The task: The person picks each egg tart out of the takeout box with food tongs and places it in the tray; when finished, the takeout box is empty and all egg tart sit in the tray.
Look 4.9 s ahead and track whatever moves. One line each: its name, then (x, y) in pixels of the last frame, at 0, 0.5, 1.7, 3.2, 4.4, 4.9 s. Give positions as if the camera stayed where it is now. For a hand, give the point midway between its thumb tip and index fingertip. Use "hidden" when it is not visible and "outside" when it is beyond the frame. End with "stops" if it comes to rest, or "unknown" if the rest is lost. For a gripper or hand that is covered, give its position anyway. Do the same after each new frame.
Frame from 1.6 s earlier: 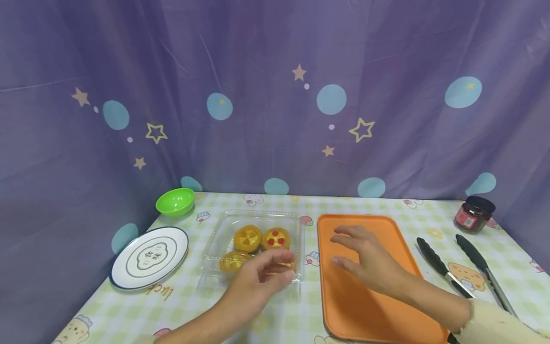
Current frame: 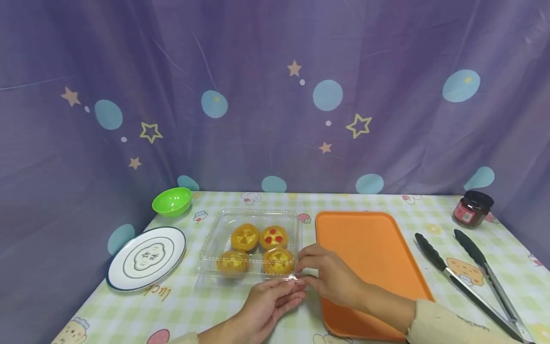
clear plastic takeout box: (251, 247) (251, 246) (251, 246) (250, 231) (255, 226) (255, 228)
right hand: (292, 279) (291, 279) (292, 275) (289, 179) (295, 170) (296, 184)

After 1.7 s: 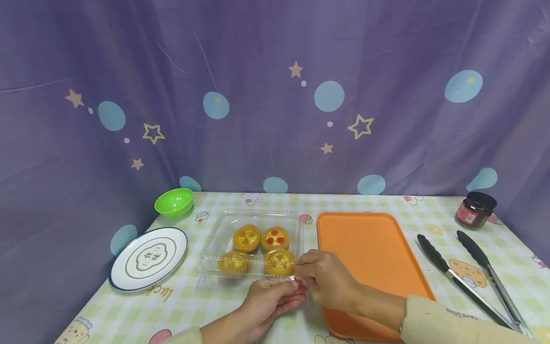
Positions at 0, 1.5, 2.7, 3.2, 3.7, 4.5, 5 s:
clear plastic takeout box: (253, 247) (252, 232) (257, 227) (257, 229) (257, 235) stops
left hand: (295, 284) (293, 287) (294, 286) (294, 287) (294, 290) (294, 290) (288, 292)
right hand: (293, 276) (291, 180) (297, 171) (298, 185) (297, 203) (302, 199) (318, 204)

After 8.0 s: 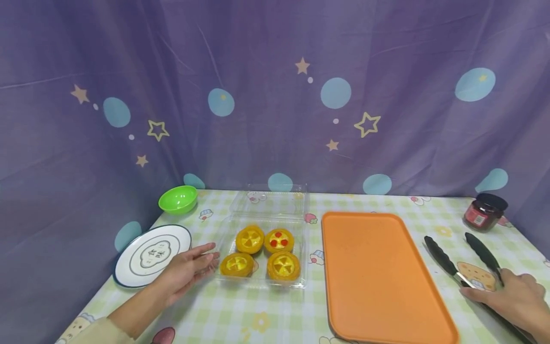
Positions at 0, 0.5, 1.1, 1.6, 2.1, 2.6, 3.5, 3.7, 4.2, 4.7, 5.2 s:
black-tipped metal food tongs: (480, 281) (475, 262) (425, 240) (391, 239) (358, 238) (336, 242) (309, 238) (307, 241) (303, 242) stops
right hand: (480, 284) (470, 255) (413, 239) (376, 234) (347, 236) (326, 242) (300, 245) (299, 242) (293, 248) stops

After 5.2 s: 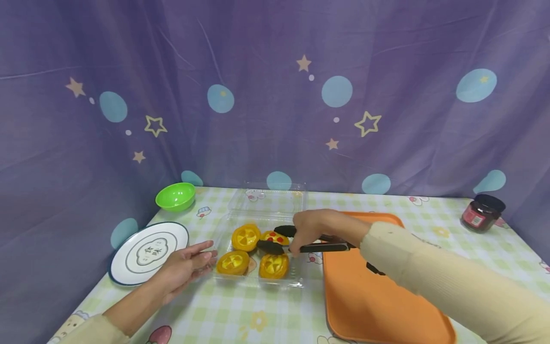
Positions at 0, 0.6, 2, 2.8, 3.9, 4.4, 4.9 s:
black-tipped metal food tongs: (303, 242) (303, 242) (342, 224) (383, 231) (380, 244) stops
egg tart with red dots: (274, 239) (274, 236) (300, 205) (343, 213) (348, 231) (345, 236) (342, 237)
right hand: (291, 247) (289, 250) (328, 221) (367, 228) (371, 252) (369, 250) (371, 245)

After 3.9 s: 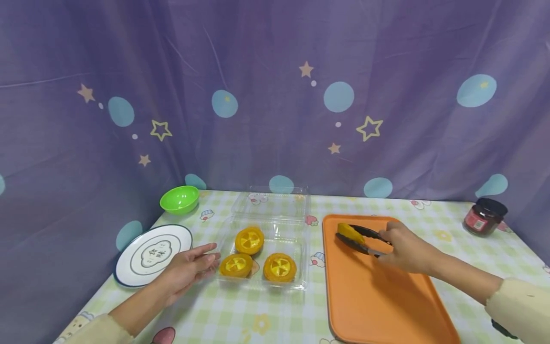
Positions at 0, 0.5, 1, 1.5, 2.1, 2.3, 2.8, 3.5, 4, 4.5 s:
black-tipped metal food tongs: (382, 247) (383, 248) (382, 246) (374, 242) (343, 237) (331, 236) (307, 240) (288, 240) (279, 242) (280, 242)
right hand: (373, 254) (371, 252) (372, 247) (365, 242) (334, 233) (323, 234) (297, 239) (280, 242) (275, 249) (276, 249)

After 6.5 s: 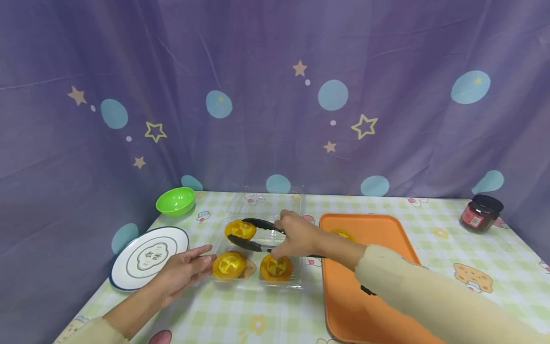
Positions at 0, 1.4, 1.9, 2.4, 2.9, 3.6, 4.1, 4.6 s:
black-tipped metal food tongs: (274, 240) (341, 234) (381, 234) (415, 241) (430, 261) (432, 265) (434, 259) (420, 255)
plain yellow egg tart: (241, 230) (297, 217) (333, 212) (368, 216) (382, 238) (384, 241) (380, 248) (380, 248)
right hand: (270, 248) (332, 233) (366, 233) (404, 240) (416, 260) (418, 265) (422, 258) (402, 252)

